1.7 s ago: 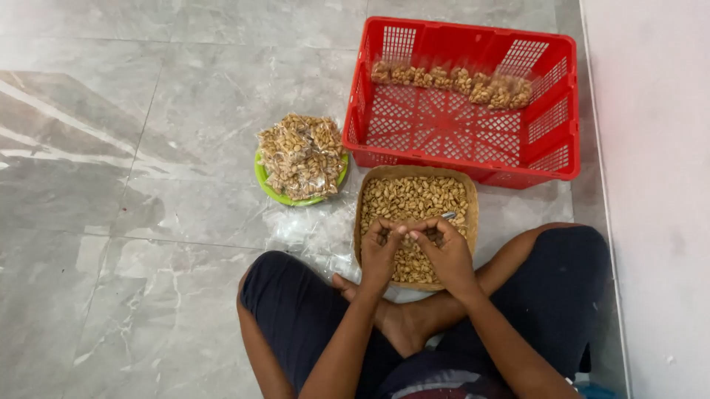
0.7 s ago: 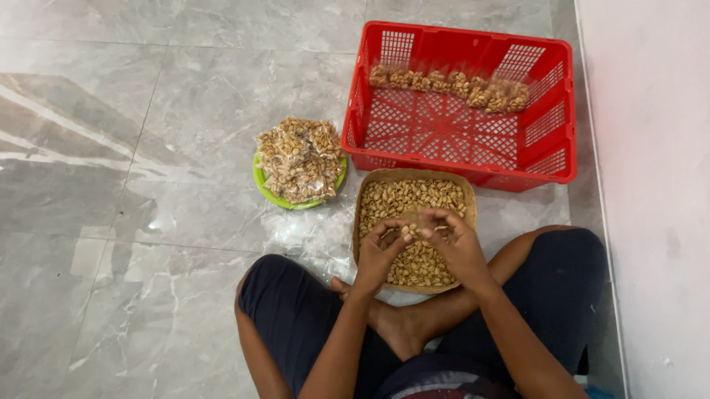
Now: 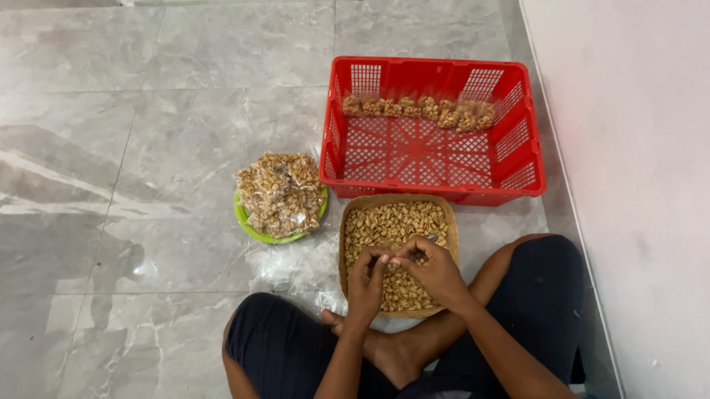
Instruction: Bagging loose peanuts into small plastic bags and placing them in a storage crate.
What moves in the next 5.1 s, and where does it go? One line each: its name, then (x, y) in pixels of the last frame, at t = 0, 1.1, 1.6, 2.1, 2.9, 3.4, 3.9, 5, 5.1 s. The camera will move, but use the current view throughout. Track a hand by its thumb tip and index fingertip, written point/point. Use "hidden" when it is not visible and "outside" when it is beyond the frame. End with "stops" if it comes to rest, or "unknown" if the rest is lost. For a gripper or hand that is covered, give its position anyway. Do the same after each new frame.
small clear bag of peanuts: (394, 267) (464, 121) (424, 111) (420, 112) (419, 118) stops
left hand: (384, 255)/(393, 261) (328, 241)/(341, 236) (327, 237)/(338, 233) (330, 235)/(340, 230) (360, 240)/(355, 237) (303, 260)/(303, 239) (288, 266)/(280, 253) (300, 261)/(292, 259) (296, 255)/(289, 256)
right hand: (395, 259)/(397, 257) (476, 121)/(475, 116) (433, 109)/(433, 106) (434, 108)/(431, 108) (452, 148)/(444, 135) (499, 228)/(494, 207) (502, 233)/(506, 211) (498, 239)/(500, 219) (498, 239)/(501, 217)

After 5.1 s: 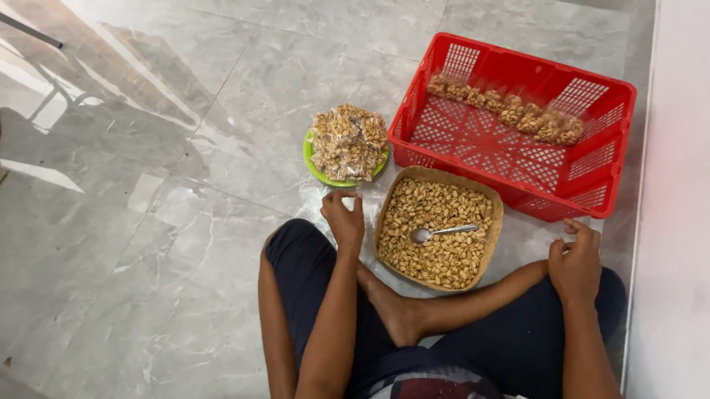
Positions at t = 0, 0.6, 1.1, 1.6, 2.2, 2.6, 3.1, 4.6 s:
small clear bag of peanuts: (348, 196) (400, 207) (439, 221) (435, 221) (433, 229) (431, 234) (435, 232) (409, 205)
left hand: (360, 199)/(354, 198) (404, 211)/(406, 210) (433, 218)/(425, 219) (434, 220)/(428, 222) (439, 232)/(442, 227) (431, 239)/(445, 222) (437, 249)/(451, 216) (415, 215)/(411, 190)
right hand: (561, 242)/(571, 222) (560, 247)/(564, 227) (456, 226)/(451, 213) (444, 222)/(446, 218) (438, 233)/(438, 233) (436, 250)/(431, 242) (446, 249)/(438, 246) (471, 228)/(469, 226)

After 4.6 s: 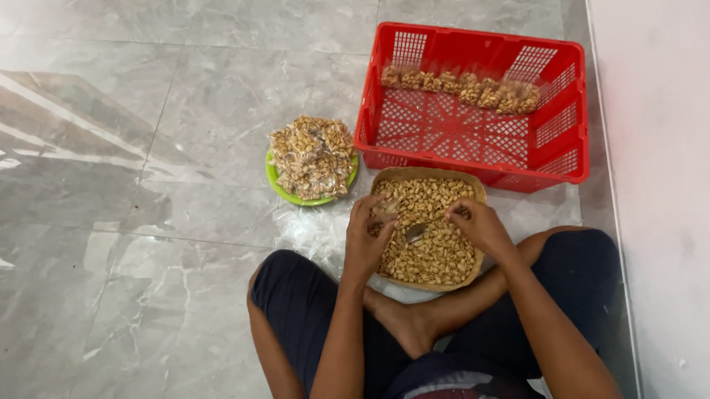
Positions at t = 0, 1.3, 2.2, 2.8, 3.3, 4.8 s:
small clear bag of peanuts: (386, 211) (404, 215) (414, 219) (400, 208) (406, 212) (417, 211)
metal spoon: (434, 223) (473, 184) (441, 204) (441, 227) (484, 188) (472, 190)
left hand: (395, 220)/(386, 195) (413, 227)/(407, 199) (421, 228)/(417, 208) (401, 220)/(399, 203) (404, 222)/(402, 202) (411, 226)/(411, 207)
right hand: (451, 218)/(448, 217) (505, 163)/(483, 173) (464, 210)/(454, 205) (456, 218)/(446, 221) (521, 183)/(500, 181) (509, 189)/(491, 186)

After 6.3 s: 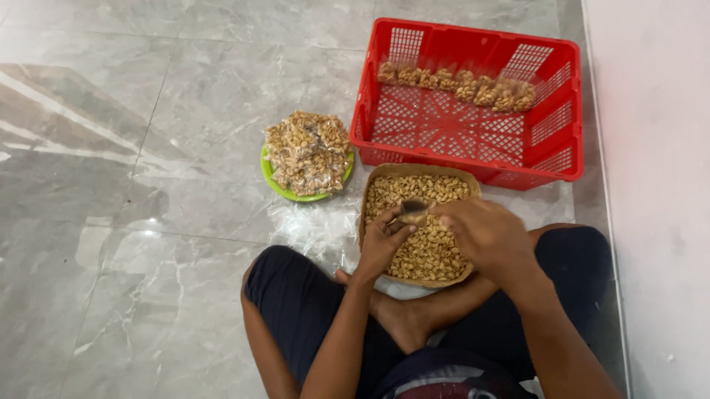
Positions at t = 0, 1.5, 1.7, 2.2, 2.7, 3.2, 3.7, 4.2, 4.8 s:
metal spoon: (432, 208) hidden hidden hidden hidden hidden hidden (433, 231) (433, 231)
left hand: (415, 226)/(411, 206) (415, 225)/(418, 224) (415, 226)/(417, 223) (410, 221)/(413, 221) (421, 227)/(414, 211) (418, 227)/(417, 210) (408, 217)/(412, 220) (403, 208)/(405, 215) (394, 210)/(394, 211)
right hand: (445, 215)/(437, 208) (427, 223)/(422, 222) (423, 225)/(419, 224) (417, 222)/(413, 222) (418, 226)/(419, 217) (420, 226)/(418, 216) (417, 224)/(416, 221) (406, 220)/(407, 217) (411, 206)/(410, 208)

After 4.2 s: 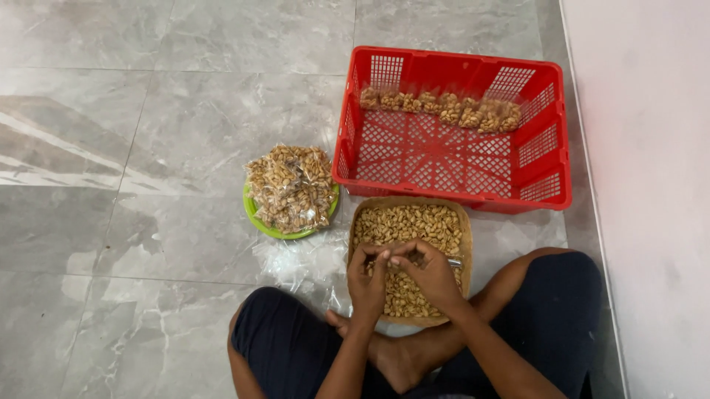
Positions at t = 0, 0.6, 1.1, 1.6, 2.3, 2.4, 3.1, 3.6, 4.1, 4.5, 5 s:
small clear bag of peanuts: (389, 264) (389, 257) (402, 210) (429, 119) stops
small clear plastic bag: hidden hidden hidden hidden hidden hidden hidden hidden hidden (310, 247) (419, 284)
left hand: (386, 251)/(388, 258) (377, 251)/(378, 251) (345, 247)/(343, 235) (333, 239)/(332, 226) (332, 238)/(333, 225) (332, 240)/(333, 227) (357, 239)/(363, 244) (317, 265)/(318, 244) (317, 265)/(313, 260) (311, 263)/(314, 264) (402, 281)/(404, 286)
right hand: (391, 260)/(391, 256) (394, 250)/(393, 250) (418, 199)/(412, 197) (439, 116)/(437, 113) (440, 105)/(432, 99) (439, 105)/(437, 105) (437, 131)/(432, 124) (539, 250)/(531, 234) (535, 274)/(531, 255) (536, 271)/(533, 255) (419, 264)/(414, 262)

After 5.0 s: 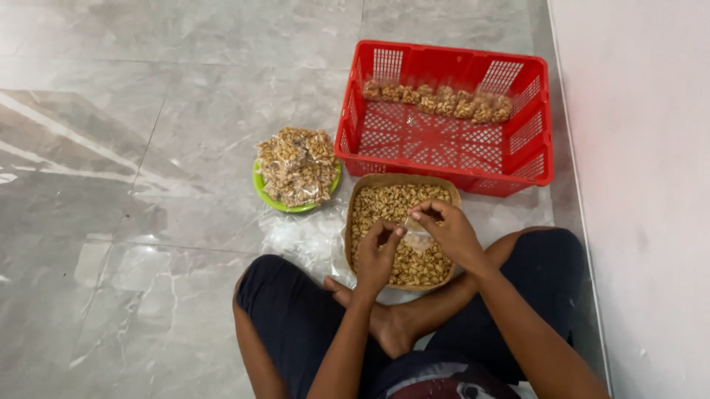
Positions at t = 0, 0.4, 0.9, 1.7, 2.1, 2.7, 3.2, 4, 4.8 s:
small clear plastic bag: (415, 233) (411, 229) (396, 219) (411, 224) (410, 223) (406, 227) (409, 231) (367, 212) (366, 208)
left hand: (400, 230)/(402, 235) (410, 232)/(402, 217) (388, 218)/(389, 225) (414, 231)/(408, 229) (412, 236)/(409, 202) (407, 232)/(411, 207) (404, 235)/(416, 207) (376, 226)/(365, 195) (376, 221)/(363, 191)
right hand: (415, 213)/(411, 214) (405, 221)/(402, 219) (408, 221)/(407, 213) (417, 224)/(415, 218) (428, 223)/(423, 219) (417, 242)/(407, 229) (414, 250)/(406, 235) (439, 227)/(441, 231) (419, 208)/(416, 209)

